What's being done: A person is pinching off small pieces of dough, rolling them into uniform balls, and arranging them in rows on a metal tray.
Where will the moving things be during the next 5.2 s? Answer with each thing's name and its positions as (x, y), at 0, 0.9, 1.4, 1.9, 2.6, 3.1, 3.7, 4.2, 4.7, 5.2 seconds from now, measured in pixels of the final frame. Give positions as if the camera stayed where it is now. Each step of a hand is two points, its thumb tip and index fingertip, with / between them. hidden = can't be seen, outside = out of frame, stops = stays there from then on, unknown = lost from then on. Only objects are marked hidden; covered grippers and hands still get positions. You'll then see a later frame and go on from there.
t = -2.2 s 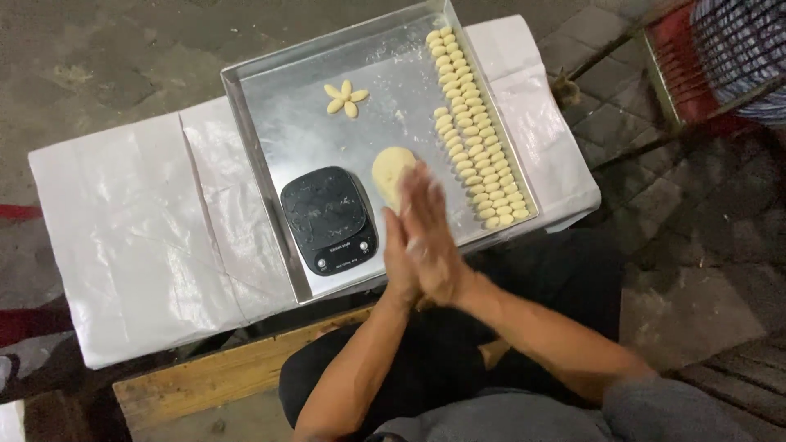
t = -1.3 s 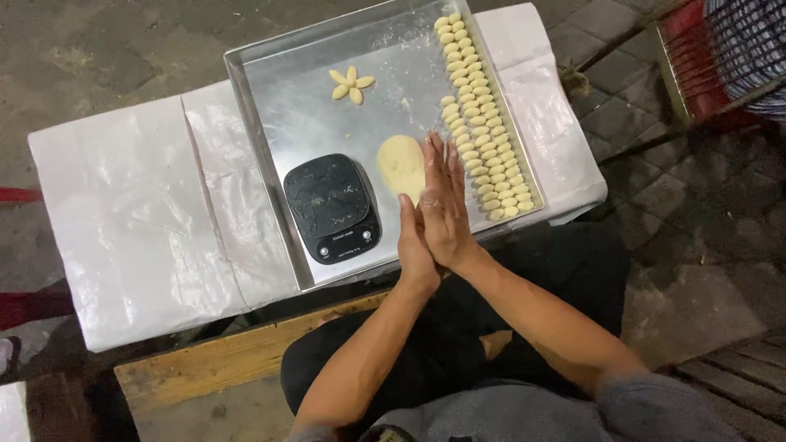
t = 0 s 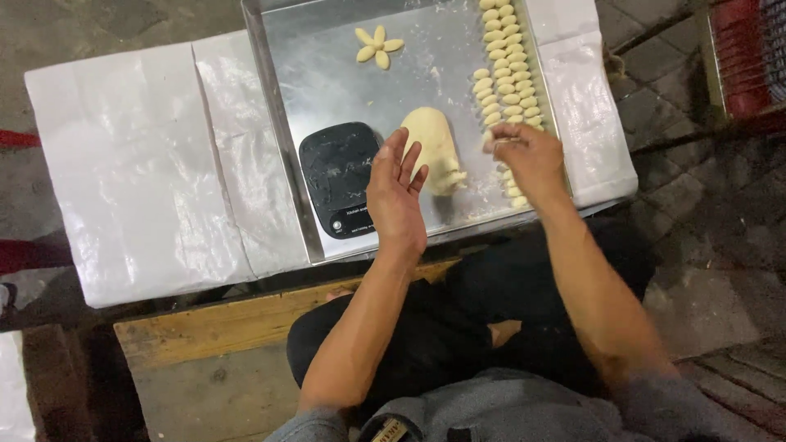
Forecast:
small oval dough piece: (489, 139) (485, 93) (483, 71) stops
small oval dough piece: hidden hidden hidden (459, 177) (465, 183) (481, 200) (474, 202) (372, 159) (357, 177) (440, 198)
left hand: (382, 152)/(398, 131) (411, 146)/(420, 132) (438, 187)/(431, 143) (448, 201)/(450, 156) (445, 205)/(454, 158) (461, 211)/(454, 164) (473, 209)/(477, 197) (373, 166)/(366, 162) (341, 175)/(326, 167) (437, 201)/(434, 194)
right hand: (492, 146)/(491, 128) (494, 58)/(477, 61) (455, 174)/(466, 158) (456, 185)/(465, 175) (459, 188)/(466, 177) (483, 208)/(484, 192) (499, 213)/(485, 199) (501, 216)/(487, 203) (501, 217)/(487, 204) (470, 213)/(468, 202)

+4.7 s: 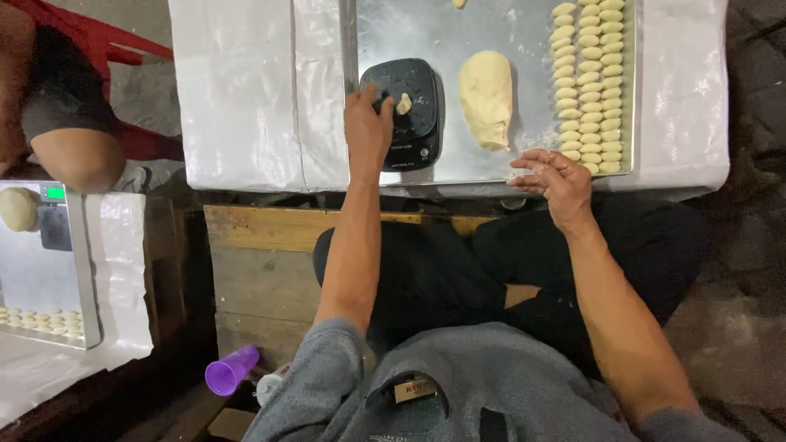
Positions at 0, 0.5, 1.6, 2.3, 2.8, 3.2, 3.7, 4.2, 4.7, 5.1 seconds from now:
small oval dough piece: (404, 104) (480, 139) (506, 154) hidden hidden hidden hidden hidden hidden hidden
left hand: (389, 100)/(377, 90) (475, 141)/(475, 133) (497, 146)/(500, 148) (502, 137)/(509, 137) (459, 111)/(511, 124) (445, 120)/(489, 115) (489, 147)/(483, 124) (438, 154)/(439, 113) (422, 130)/(418, 80) (422, 75)/(454, 55)
right hand: (538, 169)/(528, 154) (505, 158)/(507, 147) (513, 158)/(519, 148) (515, 135)/(513, 124) (440, 142)/(454, 66) (424, 165)/(428, 84) (449, 115)/(444, 57) (394, 134)/(434, 73) (409, 105)/(411, 38) (422, 106)/(426, 54)

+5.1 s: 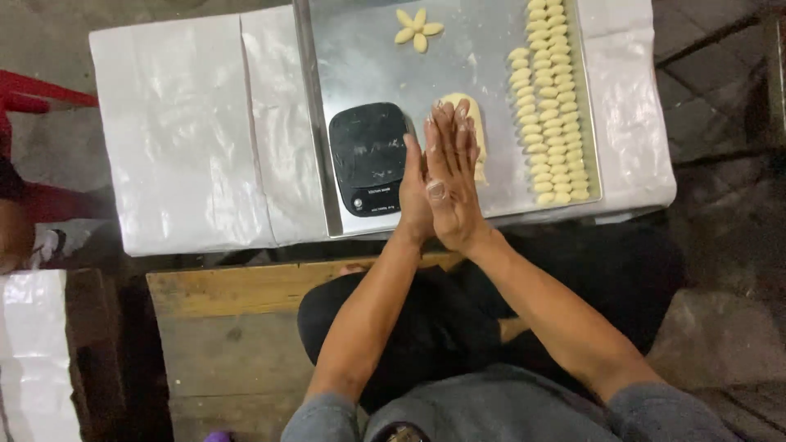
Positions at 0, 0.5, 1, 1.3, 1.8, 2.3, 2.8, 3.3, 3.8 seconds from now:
large lump of dough: (462, 133) (462, 133) (462, 133) (462, 133) (462, 133) (462, 133) (471, 136) (472, 113) (451, 133)
small oval dough piece: hidden hidden (427, 171) (467, 113) (514, 45) stops
left hand: (418, 133)/(442, 110) (434, 149)/(459, 147) (391, 131)/(443, 108) (387, 134)/(426, 113) (370, 131)/(403, 114) (483, 221)/(471, 203) (462, 223)/(472, 212) stops
right hand: (422, 165)/(424, 114) (450, 140)/(459, 89) (433, 177)/(424, 161) (479, 123)/(475, 108) (521, 42)/(516, 39) (426, 123)/(456, 70) (463, 121)/(479, 96) (470, 108)/(493, 79) (424, 145)/(444, 95)

